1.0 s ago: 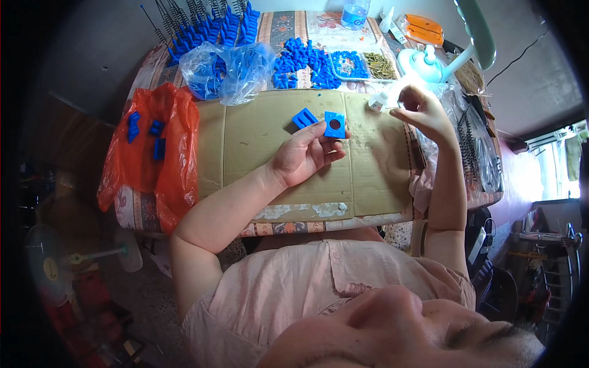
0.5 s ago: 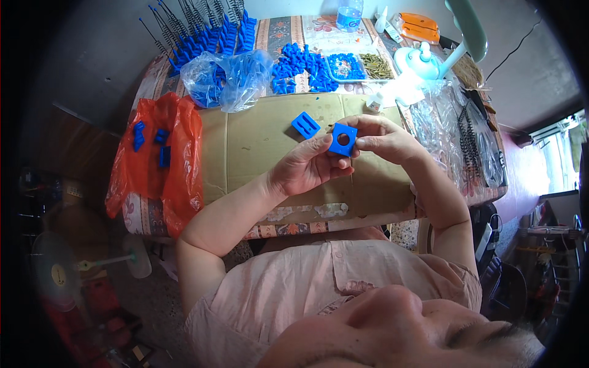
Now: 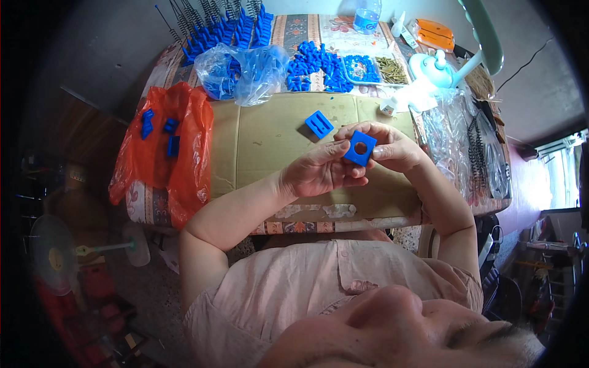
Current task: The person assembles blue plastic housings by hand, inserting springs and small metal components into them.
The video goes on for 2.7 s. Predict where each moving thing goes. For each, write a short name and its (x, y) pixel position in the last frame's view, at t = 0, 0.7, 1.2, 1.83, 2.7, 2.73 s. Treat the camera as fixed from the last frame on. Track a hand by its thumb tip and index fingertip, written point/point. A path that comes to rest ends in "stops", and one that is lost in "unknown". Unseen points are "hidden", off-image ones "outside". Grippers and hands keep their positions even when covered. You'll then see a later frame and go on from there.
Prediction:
blue plastic plate with round hole: (360, 148) (377, 117) (378, 116) (375, 118) (379, 115) (379, 115)
blue slotted plastic housing: (319, 124) (319, 124) (323, 129) (342, 130) stops
left hand: (344, 139)/(367, 143) (317, 120)/(318, 97) (317, 139)/(324, 115) (338, 141)/(341, 118) (336, 134)/(344, 111) (336, 135)/(345, 112)
right hand: (375, 154)/(349, 134) (391, 124)/(369, 111) (386, 118)/(364, 107) (386, 118)/(364, 110) (388, 114)/(370, 109) (388, 114)/(369, 109)

